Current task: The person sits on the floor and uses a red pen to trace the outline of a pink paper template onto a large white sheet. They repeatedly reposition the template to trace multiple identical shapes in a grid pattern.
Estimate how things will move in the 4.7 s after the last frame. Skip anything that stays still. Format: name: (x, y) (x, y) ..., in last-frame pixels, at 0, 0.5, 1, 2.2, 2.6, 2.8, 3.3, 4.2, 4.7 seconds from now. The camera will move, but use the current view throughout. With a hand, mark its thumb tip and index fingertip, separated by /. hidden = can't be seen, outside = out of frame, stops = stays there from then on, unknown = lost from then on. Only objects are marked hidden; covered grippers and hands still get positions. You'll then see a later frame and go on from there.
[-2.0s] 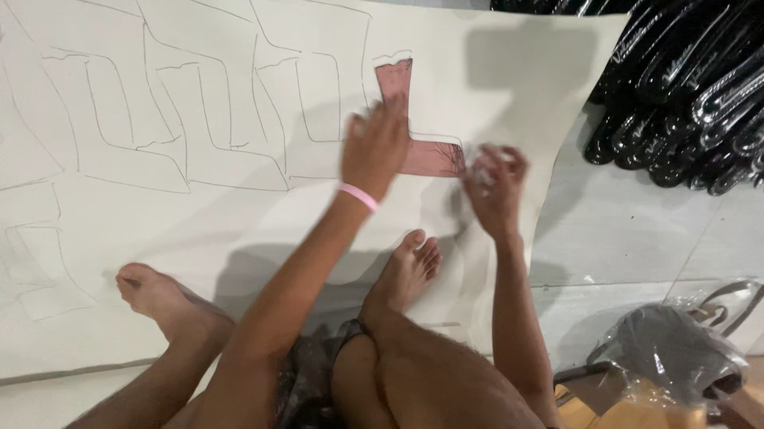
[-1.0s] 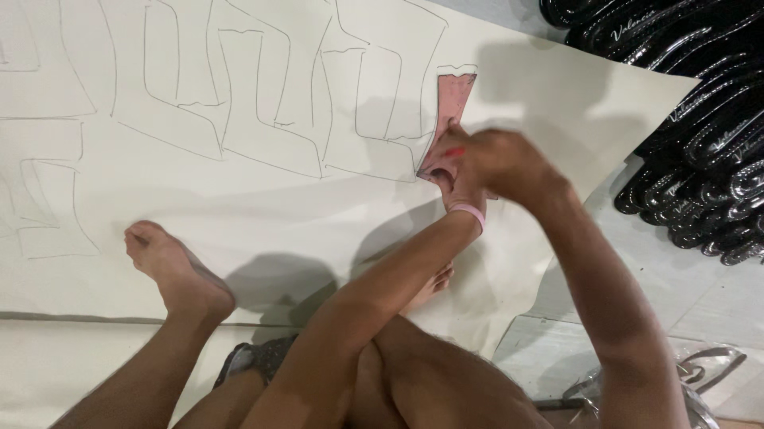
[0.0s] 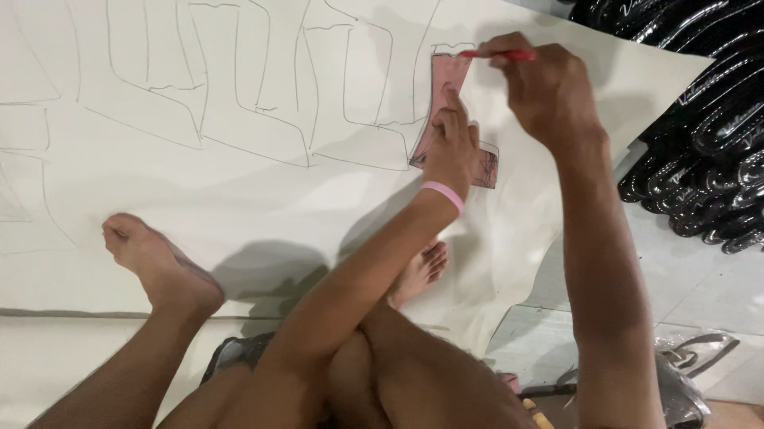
pink L-shaped paper template: (434, 119) (440, 144) (441, 159) (441, 156) (440, 157) (438, 156) (446, 150) (443, 99) (435, 130)
red pen: (499, 55) (468, 171) (509, 220) (523, 200) (522, 175) (504, 165) (487, 95) (420, 152) (452, 51)
left hand: (451, 137)/(454, 111) (431, 135)/(429, 125) (433, 152)/(439, 157) (417, 153)/(438, 153) (416, 154)/(440, 153) (416, 157)/(437, 154) (427, 152)/(434, 155) (450, 170)/(457, 141) (419, 154)/(445, 119)
right hand: (500, 61)/(492, 50) (469, 169)/(466, 160) (509, 222)/(506, 211) (526, 194)/(520, 194) (519, 166)/(517, 168) (502, 161)/(497, 158) (491, 93)/(480, 97) (426, 167)/(421, 161) (455, 60)/(458, 61)

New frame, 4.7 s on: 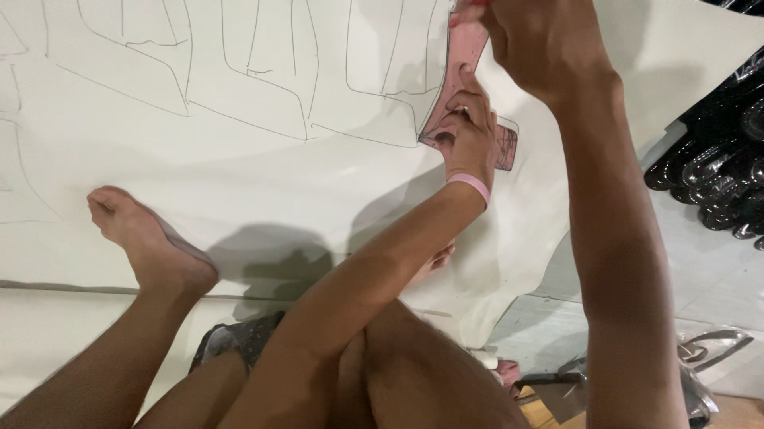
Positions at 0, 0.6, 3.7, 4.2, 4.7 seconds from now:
pink L-shaped paper template: (449, 101) (452, 81) (518, 95) stops
red pen: (475, 4) (542, 19) (477, 263) (522, 250) (502, 291)
large white sheet: (269, 149) (269, 149) (197, 135) (250, 142) (179, 100)
left hand: (430, 128)/(461, 89) (463, 116)/(465, 100) (441, 32)/(442, 4) (419, 227)/(454, 206) (398, 258)/(400, 254)
right hand: (478, 15)/(481, 16) (543, 24)/(541, 28) (479, 250)/(489, 260) (528, 234)/(529, 250) (488, 265)/(520, 266)

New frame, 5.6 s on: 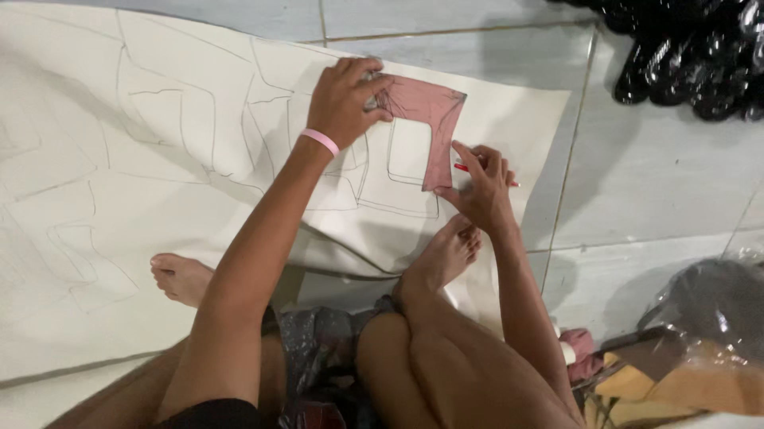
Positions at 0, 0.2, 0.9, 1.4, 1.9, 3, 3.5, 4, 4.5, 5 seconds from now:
left hand: (388, 120)/(389, 81) (385, 111)/(386, 72) (375, 82)/(379, 60) (375, 74)/(376, 59) (375, 74)/(379, 59) (374, 75)/(376, 60) (372, 73)/(376, 60) (373, 73)/(377, 60) (428, 145)/(436, 118) (429, 147)/(437, 104)

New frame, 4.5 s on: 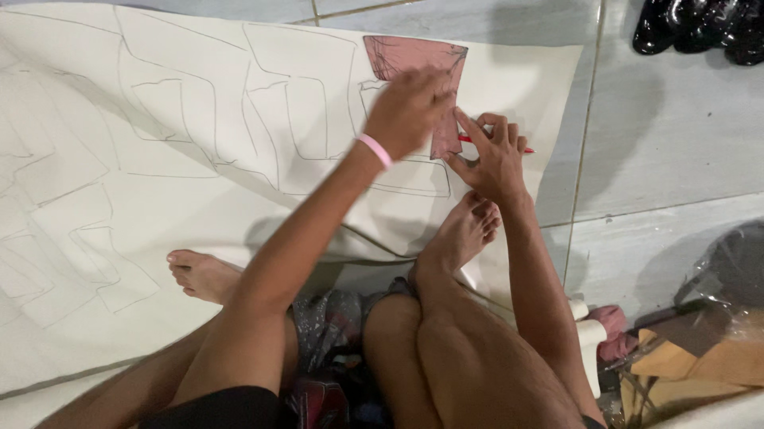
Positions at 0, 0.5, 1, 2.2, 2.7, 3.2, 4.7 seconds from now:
pink L-shaped paper template: (437, 62) (444, 69) (439, 74) (437, 71) (436, 62) (442, 66) (385, 39)
red pen: (485, 143) (487, 142) (488, 142) (486, 140) (487, 141) (445, 133) (367, 58)
left hand: (432, 120)/(438, 91) (434, 123)/(439, 75) (371, 49)/(371, 19) (373, 68)/(369, 33) (438, 123)/(445, 89) (443, 131)/(450, 107) (454, 122)/(459, 80)
right hand: (444, 160)/(459, 118) (446, 161)/(458, 116) (444, 162)/(458, 116) (445, 161)/(457, 115) (448, 161)/(460, 117) (454, 141)/(450, 138) (378, 68)/(377, 63)

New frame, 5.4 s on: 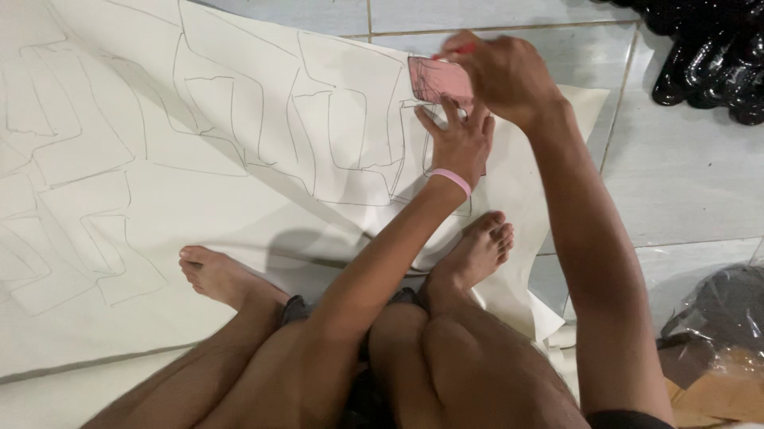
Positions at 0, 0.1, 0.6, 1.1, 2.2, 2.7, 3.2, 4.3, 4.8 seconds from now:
pink L-shaped paper template: (454, 83) (467, 87) (472, 90) (473, 89) (476, 100) (518, 142) (553, 130) (552, 124) (554, 124)
red pen: (456, 51) (493, 66) (526, 114) (484, 199) (592, 245) (532, 204) (558, 205) stops
left hand: (475, 145)/(476, 118) (474, 143)/(478, 116) (458, 152)/(469, 127) (459, 154)/(475, 121) (496, 125)/(490, 129) (491, 179)/(479, 127) (535, 149)/(531, 102) (509, 162)/(516, 127) (524, 165)/(533, 125)
right hand: (460, 63)/(454, 55) (493, 72)/(486, 61) (527, 123)/(514, 113) (491, 207)/(480, 190) (605, 248)/(590, 241) (498, 218)/(532, 193) (522, 205)/(556, 195) (527, 197)/(559, 188) (531, 196)/(561, 188)

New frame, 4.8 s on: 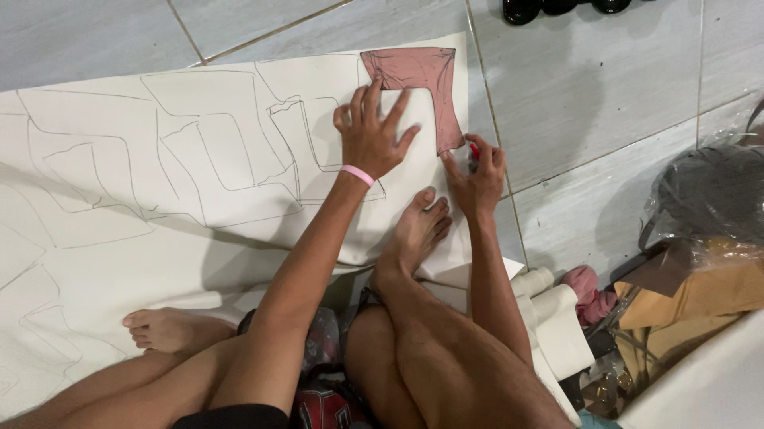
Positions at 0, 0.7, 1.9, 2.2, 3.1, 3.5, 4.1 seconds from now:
pink L-shaped paper template: (433, 79) (437, 81) (433, 83) (434, 83) (391, 68) (389, 83) (431, 78)
red pen: (474, 150) (480, 107) (522, 120) (448, 131) (378, 91) (373, 40) (483, 48)
left hand: (422, 128)/(411, 87) (452, 139)/(454, 112) (445, 136)/(451, 107) (466, 140)/(467, 114) (455, 139)/(458, 105) (449, 130)/(453, 95) (441, 127)/(447, 95)
right hand: (445, 155)/(469, 137) (505, 105)/(490, 99) (498, 126)/(509, 109) (467, 135)/(451, 130) (395, 95)/(385, 87) (377, 50)/(366, 40) (482, 50)/(475, 44)

